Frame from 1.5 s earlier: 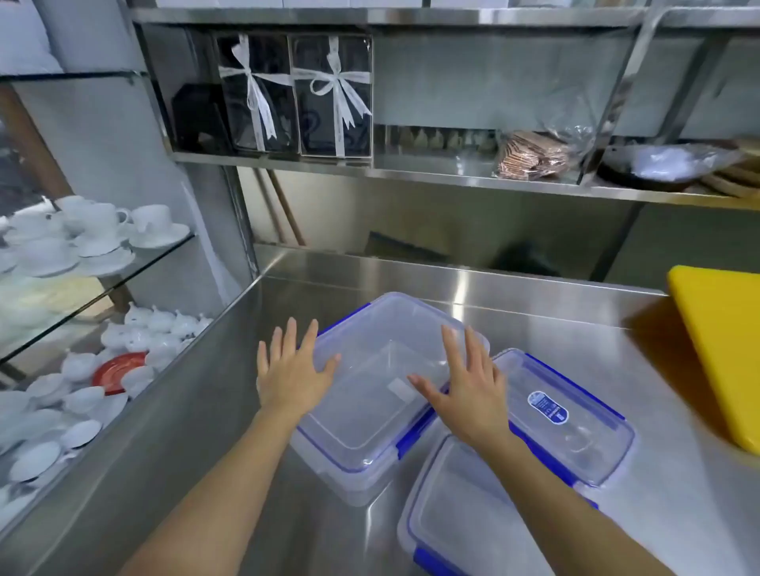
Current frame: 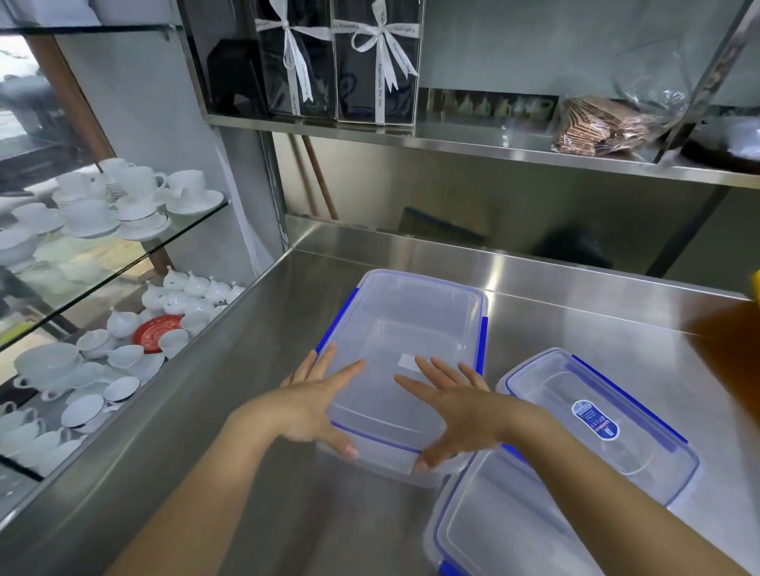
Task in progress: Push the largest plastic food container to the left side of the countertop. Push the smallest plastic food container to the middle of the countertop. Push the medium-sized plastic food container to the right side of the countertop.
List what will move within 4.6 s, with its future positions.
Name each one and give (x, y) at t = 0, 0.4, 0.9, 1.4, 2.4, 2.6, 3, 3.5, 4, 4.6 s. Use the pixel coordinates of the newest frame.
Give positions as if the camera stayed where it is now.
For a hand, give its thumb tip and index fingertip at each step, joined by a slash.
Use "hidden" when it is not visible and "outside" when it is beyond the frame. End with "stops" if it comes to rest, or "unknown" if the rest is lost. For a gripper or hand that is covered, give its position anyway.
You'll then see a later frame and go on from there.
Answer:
large clear food container with blue clips: (406, 362) (416, 316) (415, 301) stops
small clear food container with blue label: (597, 428) (597, 428) (597, 428) (585, 429) (563, 384) (549, 357) (549, 317) stops
medium clear food container with blue clips: (517, 532) (517, 532) (517, 532) (517, 532) (517, 532) (517, 532) (517, 532) (517, 532) (527, 550) (614, 496)
left hand: (357, 453)/(368, 355) (384, 379)/(372, 346) (401, 375)/(384, 310) (563, 405)/(528, 405) (537, 451)/(541, 425) (521, 430)/(536, 418) (520, 394)/(521, 329) (549, 400)/(518, 364) (506, 495)/(485, 444) outside/(581, 459)
right hand: (414, 459)/(394, 369) (433, 376)/(431, 329) (449, 357)/(452, 321) (567, 404)/(579, 363) (589, 449)/(592, 394) (595, 423)/(605, 399) (563, 374)/(588, 331) (553, 395)/(566, 367) (561, 510)/(553, 481) (680, 491)/(723, 472)

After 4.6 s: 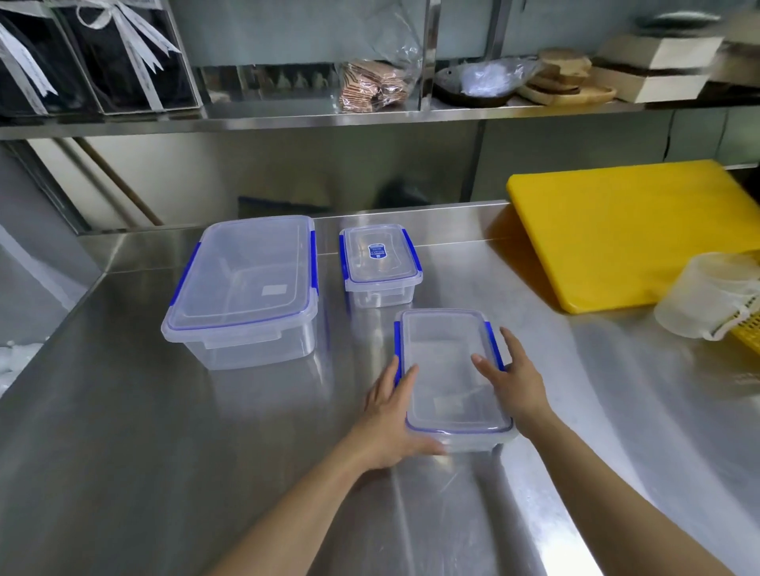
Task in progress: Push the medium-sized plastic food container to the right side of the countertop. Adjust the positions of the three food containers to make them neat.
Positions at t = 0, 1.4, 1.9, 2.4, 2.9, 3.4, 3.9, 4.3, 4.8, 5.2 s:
large clear food container with blue clips: (247, 285) (247, 285) (247, 285) (258, 282) (197, 287) (188, 288) stops
small clear food container with blue label: (379, 262) (379, 262) (379, 262) (379, 262) (379, 262) (379, 262) (378, 259) (369, 261) (348, 262) (347, 261)
medium clear food container with blue clips: (451, 376) (473, 253) stops
left hand: (446, 449)/(412, 358) (463, 312)/(462, 263) (406, 246)/(390, 226) (220, 297)/(174, 273) (146, 318)/(109, 309) (159, 306)/(138, 292) (372, 277)/(342, 254) (379, 290)/(340, 271) (357, 300)/(316, 272) (413, 262)/(395, 243)
right hand: (476, 350)/(500, 326) (486, 279)/(501, 248) (472, 262)/(477, 241) (281, 285)/(312, 276) (202, 308)/(256, 280) (265, 287)/(283, 287) (385, 271)/(414, 255) (380, 279)/(397, 266) (360, 287)/(374, 266) (465, 245)/(474, 240)

